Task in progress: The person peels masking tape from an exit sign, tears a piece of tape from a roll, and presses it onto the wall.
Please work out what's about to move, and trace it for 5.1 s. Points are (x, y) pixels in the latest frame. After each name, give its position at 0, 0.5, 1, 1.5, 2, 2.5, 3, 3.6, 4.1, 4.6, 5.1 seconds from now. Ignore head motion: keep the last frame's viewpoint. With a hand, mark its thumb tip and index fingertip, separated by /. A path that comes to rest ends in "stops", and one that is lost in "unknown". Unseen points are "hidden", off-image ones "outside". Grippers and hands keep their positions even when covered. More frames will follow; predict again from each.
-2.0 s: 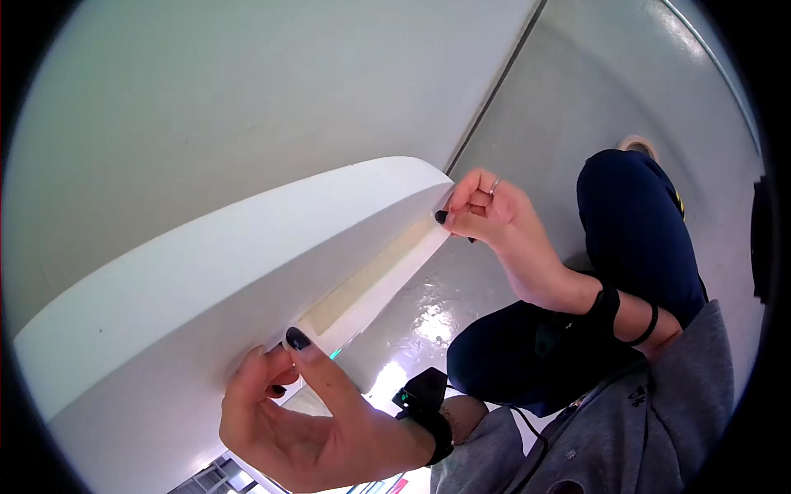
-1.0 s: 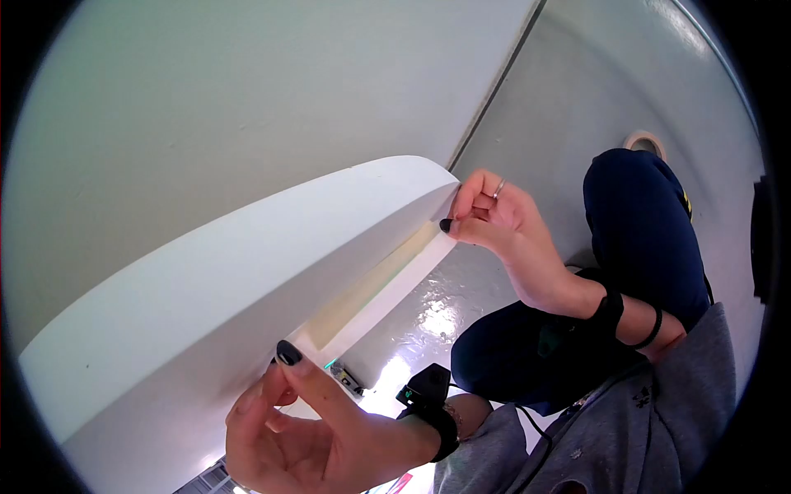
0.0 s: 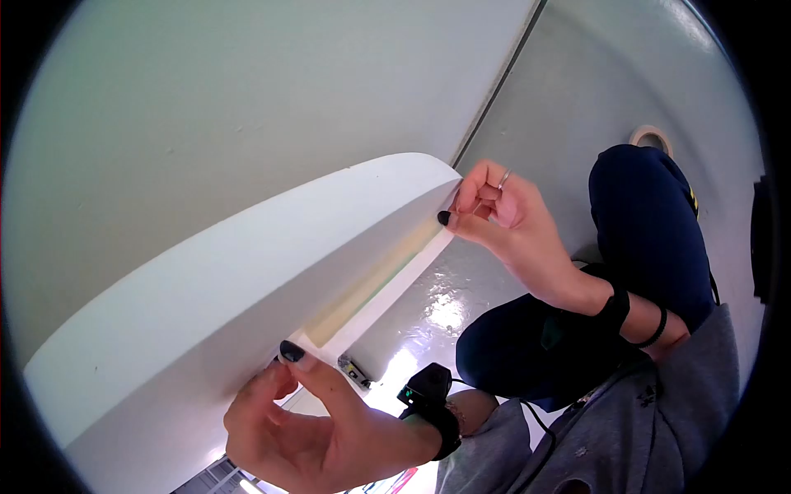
strip of masking tape: (376, 282) (379, 280) (379, 279) (379, 276) (374, 263) (365, 290) (376, 278) (401, 320) (361, 355) (338, 342) (359, 322)
left hand: (284, 354)/(256, 372) (286, 357)/(223, 372) (289, 355)/(231, 369) (283, 352)/(216, 384) (282, 379)/(233, 386) (349, 364)/(350, 340) (348, 338)/(356, 299) (334, 409)/(322, 393) (320, 423)/(274, 444) (479, 327)/(476, 318) (581, 278)/(584, 267)
right hand: (450, 218)/(464, 206) (453, 215)/(472, 208) (454, 216)/(476, 200) (449, 211)/(484, 198) (449, 212)/(471, 204) (445, 287)/(420, 267) (442, 296)/(392, 279) unknown

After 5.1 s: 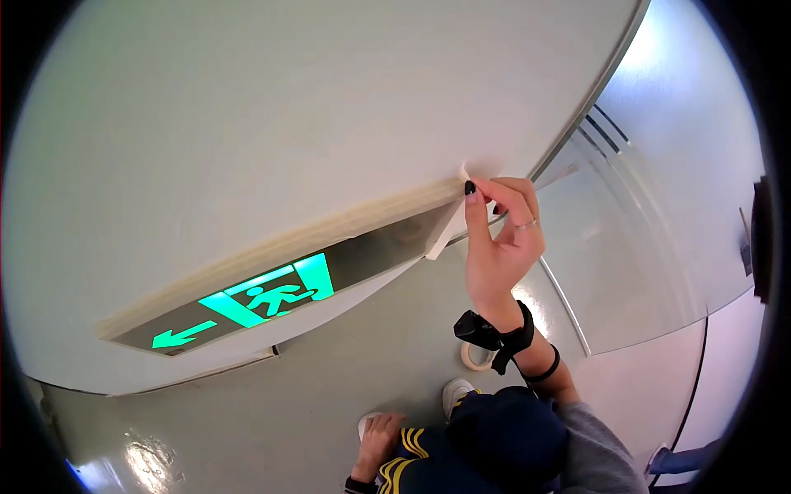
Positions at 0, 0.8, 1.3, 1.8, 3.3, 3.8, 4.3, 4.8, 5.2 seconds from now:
left hand: (397, 425)/(403, 414) (392, 422)/(396, 412) (390, 414)/(390, 413) (390, 413)/(391, 413) (386, 409)/(387, 409) stops
right hand: (471, 188)/(475, 176) (535, 187)/(488, 172) (514, 178)/(455, 188) (510, 204)/(486, 196) (442, 274)/(415, 269) (454, 261)/(434, 262) (459, 252)/(417, 255) (434, 255)/(439, 246) (437, 252)/(439, 246)

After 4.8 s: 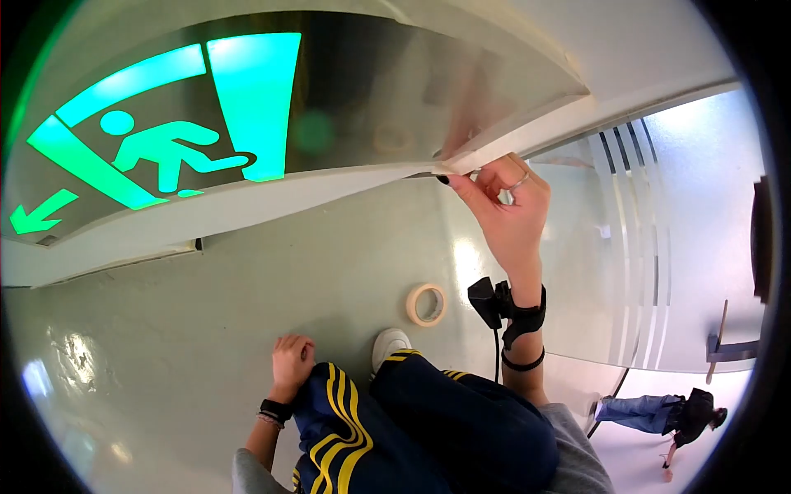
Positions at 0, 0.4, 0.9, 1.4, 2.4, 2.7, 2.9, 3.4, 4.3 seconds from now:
strip of masking tape: (517, 140) (519, 140) (520, 139) (521, 137) (523, 116) (508, 130) (508, 130) (502, 127) (492, 129)
right hand: (450, 175)/(462, 165) (455, 173)/(465, 165) (468, 166)/(473, 147) (505, 165)/(567, 83) (436, 157)/(573, 84) (475, 212)/(529, 136) (548, 170)/(599, 96) (566, 107)/(580, 87) (536, 128)/(556, 75)

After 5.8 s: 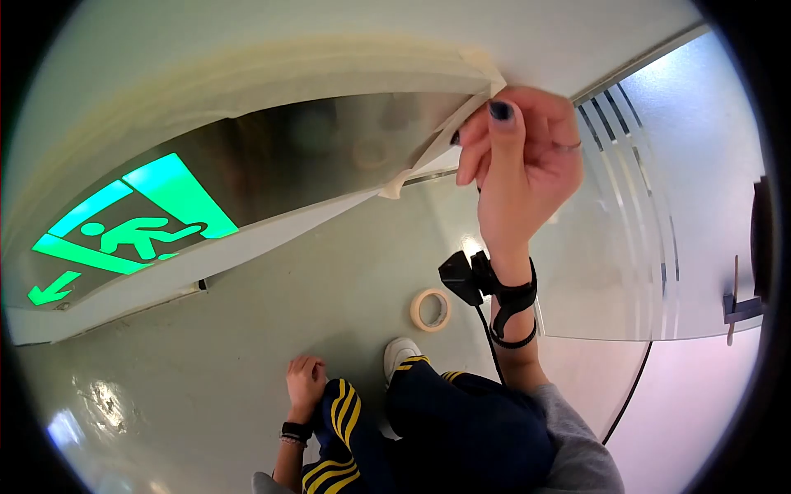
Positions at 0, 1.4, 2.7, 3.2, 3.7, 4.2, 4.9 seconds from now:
strip of masking tape: (436, 141) (439, 135) (465, 121) (457, 127) (458, 126) (462, 127) (467, 126)
left hand: (318, 362)/(320, 363) (318, 363)/(320, 364) (376, 196)/(387, 188) (356, 214)/(370, 210) (377, 204)/(368, 194) (379, 210)/(367, 200) (378, 197)/(366, 192)
right hand: (488, 103)/(490, 97) (402, 178)/(404, 182) (405, 168)/(405, 171) (391, 175)/(402, 171) stops

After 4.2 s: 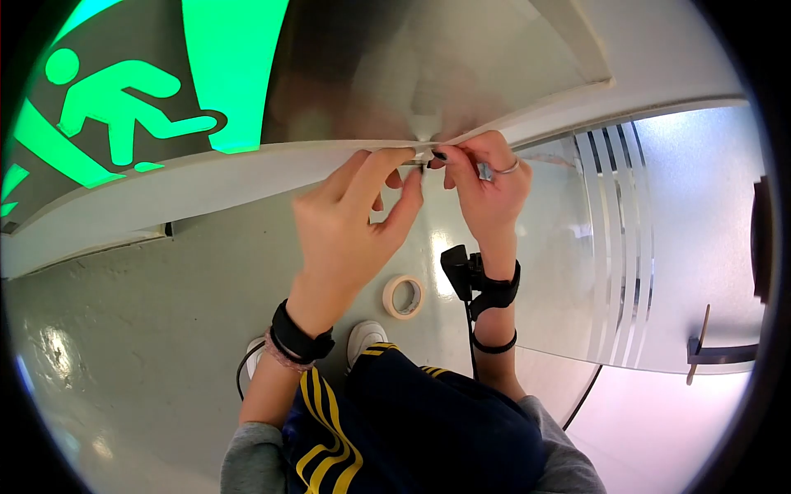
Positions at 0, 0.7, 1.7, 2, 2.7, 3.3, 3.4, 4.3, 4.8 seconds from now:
strip of masking tape: (522, 114) (529, 114) (529, 116) (534, 118) (529, 120) (473, 96) stops
left hand: (413, 175)/(407, 159) (416, 160)/(410, 150) (401, 194)/(401, 184) (389, 202)/(391, 189) (394, 214)/(394, 206) (298, 256)/(300, 238) (147, 321)/(114, 263) unknown
right hand: (430, 143)/(445, 142) (433, 141)/(444, 145) (430, 149)/(451, 147) (427, 147)/(452, 150) (437, 153)/(451, 145) (457, 163)/(439, 145) (500, 161)/(496, 135) (602, 160)/(628, 104) (670, 143)/(611, 49)

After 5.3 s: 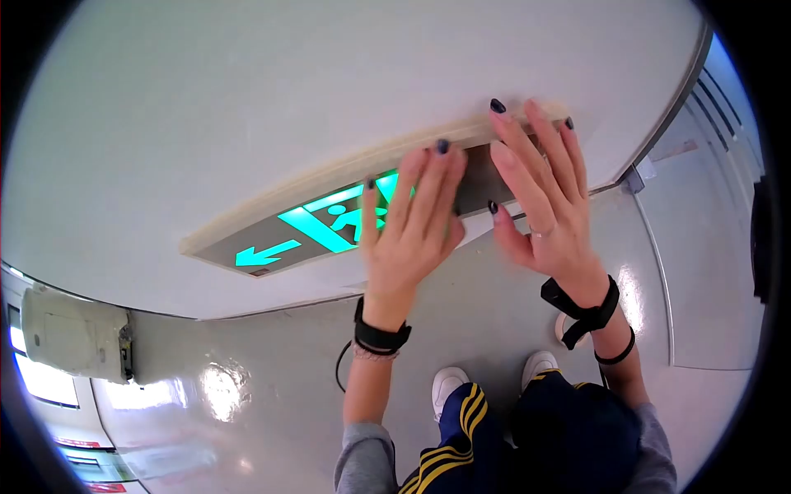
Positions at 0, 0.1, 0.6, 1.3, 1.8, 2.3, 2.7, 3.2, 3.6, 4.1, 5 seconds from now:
roll of masking tape: (571, 330) (571, 330) (571, 330) (571, 330) (571, 330) (571, 330) (571, 330) (571, 330) (571, 330) (566, 335) (568, 349)
left hand: (443, 203)/(434, 147) (417, 218)/(400, 166) (287, 254)/(227, 252) (489, 376)/(501, 350) (466, 406)/(476, 398) stops
right hand: (515, 191)/(489, 143) (519, 187)/(490, 134) (472, 213)/(461, 175) (518, 314)/(509, 281) (557, 326)/(561, 298) (559, 324)/(562, 302) (561, 322)/(564, 301) (562, 319)/(565, 300) (563, 319)/(566, 298) (575, 308)/(571, 301) (572, 313)/(573, 314)

